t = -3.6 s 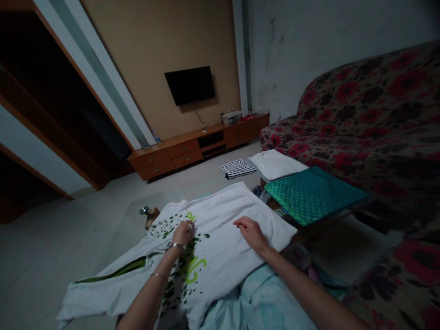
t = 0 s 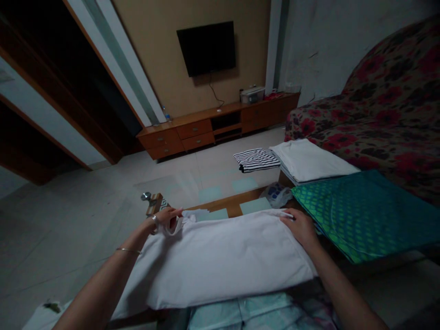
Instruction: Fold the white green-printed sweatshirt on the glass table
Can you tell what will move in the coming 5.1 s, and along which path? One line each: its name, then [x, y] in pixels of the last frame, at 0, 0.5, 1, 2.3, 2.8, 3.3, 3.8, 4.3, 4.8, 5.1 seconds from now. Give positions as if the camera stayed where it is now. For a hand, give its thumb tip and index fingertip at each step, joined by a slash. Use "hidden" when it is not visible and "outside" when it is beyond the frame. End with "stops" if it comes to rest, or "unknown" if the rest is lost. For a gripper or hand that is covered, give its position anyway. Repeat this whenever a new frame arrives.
white green-printed hooded sweatshirt: [217, 258] [216, 254] [217, 255] [219, 250] [218, 244] [223, 246] [223, 246] [207, 263] [197, 257] [198, 262]
left hand: [183, 211]/[180, 220] [197, 227]/[196, 223] [189, 225]/[193, 226] [183, 216]/[182, 217] [191, 212]/[194, 207] [205, 234]/[202, 219] [194, 250]/[198, 249] [155, 270]/[158, 263] [164, 266]/[157, 251] [161, 266]/[154, 251]
right hand: [282, 217]/[281, 214] [286, 216]/[282, 213] [283, 211]/[281, 206] [289, 213]/[286, 209] [272, 207]/[270, 203] [265, 211]/[263, 201] [220, 217]/[221, 209] [165, 225]/[161, 219] [157, 212]/[160, 212] [157, 231]/[160, 233]

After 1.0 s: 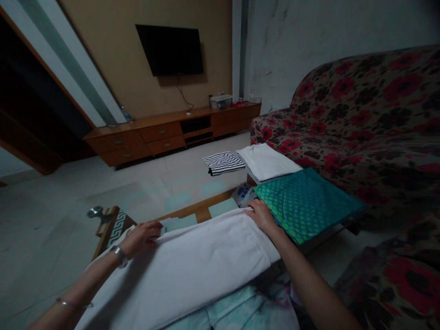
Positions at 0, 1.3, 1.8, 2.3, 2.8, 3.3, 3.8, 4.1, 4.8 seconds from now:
white green-printed hooded sweatshirt: [186, 268] [189, 262] [187, 256] [193, 257] [193, 257] [176, 279] [164, 276] [165, 281] [163, 276]
left hand: [151, 241]/[156, 242] [144, 231]/[144, 233] [154, 226]/[157, 220] [170, 248]/[168, 232] [155, 268]/[161, 266] [102, 306]/[107, 297] [117, 298]/[107, 281] [113, 299]/[104, 282] [106, 263]/[98, 255]
right hand: [248, 211]/[246, 207] [252, 212]/[250, 208] [237, 209]/[235, 205] [232, 213]/[230, 204] [187, 226]/[189, 218] [120, 246]/[114, 240] [108, 232]/[113, 231] [107, 257]/[111, 257] [142, 242]/[141, 231]

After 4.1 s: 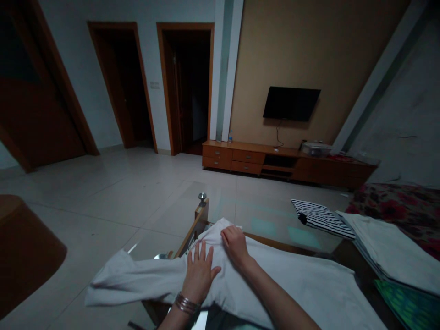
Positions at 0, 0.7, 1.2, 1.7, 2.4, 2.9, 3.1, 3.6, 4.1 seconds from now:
left hand: [215, 266]/[213, 247] [216, 235]/[213, 225] [213, 233]/[215, 234] [219, 228]/[214, 226] [216, 230]/[220, 226] [225, 227]/[221, 229] [225, 223]/[222, 225] [224, 216]/[221, 216] [208, 236]/[204, 234]
right hand: [224, 231]/[223, 234] [241, 237]/[243, 228] [245, 241]/[238, 234] [237, 234]/[238, 231] [245, 235]/[242, 233] [245, 231]/[245, 228] [249, 230]/[249, 224] [238, 235]/[235, 234] [237, 239]/[234, 236]

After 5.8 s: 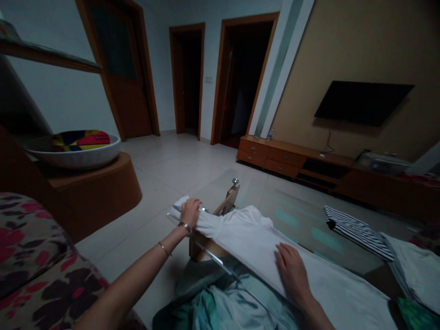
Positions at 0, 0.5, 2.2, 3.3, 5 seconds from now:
white green-printed hooded sweatshirt: [261, 249] hidden [282, 254] [299, 267] [302, 262]
right hand: [277, 254]/[275, 247] [249, 244]/[244, 240] [217, 240]/[220, 226] [276, 249]/[279, 238] [258, 235]/[253, 231]

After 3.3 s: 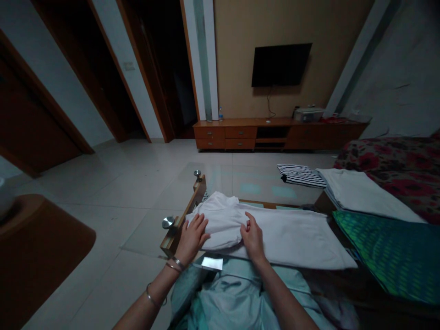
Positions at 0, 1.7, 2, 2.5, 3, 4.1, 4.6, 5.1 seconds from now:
left hand: [207, 233]/[208, 222] [208, 225]/[213, 220] [215, 225]/[220, 214] [213, 219]/[219, 215] [213, 203]/[215, 203] [221, 232]/[224, 226] [227, 233]/[230, 220] [223, 219]/[224, 214]
right hand: [244, 227]/[244, 215] [224, 224]/[219, 221] [233, 218]/[230, 217] [244, 220]/[236, 214] [224, 227]/[218, 224] [238, 218]/[235, 218] [241, 223]/[234, 217] [231, 234]/[229, 234]

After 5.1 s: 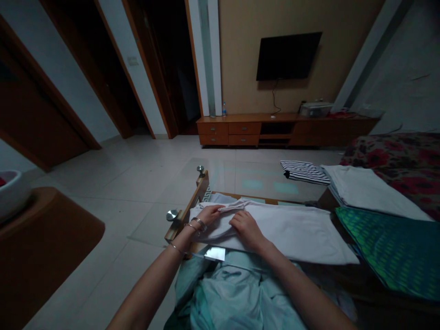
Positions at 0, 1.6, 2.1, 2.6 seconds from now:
white green-printed hooded sweatshirt: [268, 229] [261, 223] [256, 223] [263, 227]
left hand: [224, 213]/[225, 208] [229, 214]/[229, 210] [249, 217]/[248, 205] [254, 218]/[252, 206]
right hand: [231, 227]/[230, 227] [281, 232]/[275, 225] [326, 227]/[338, 229] [332, 222]/[329, 219]

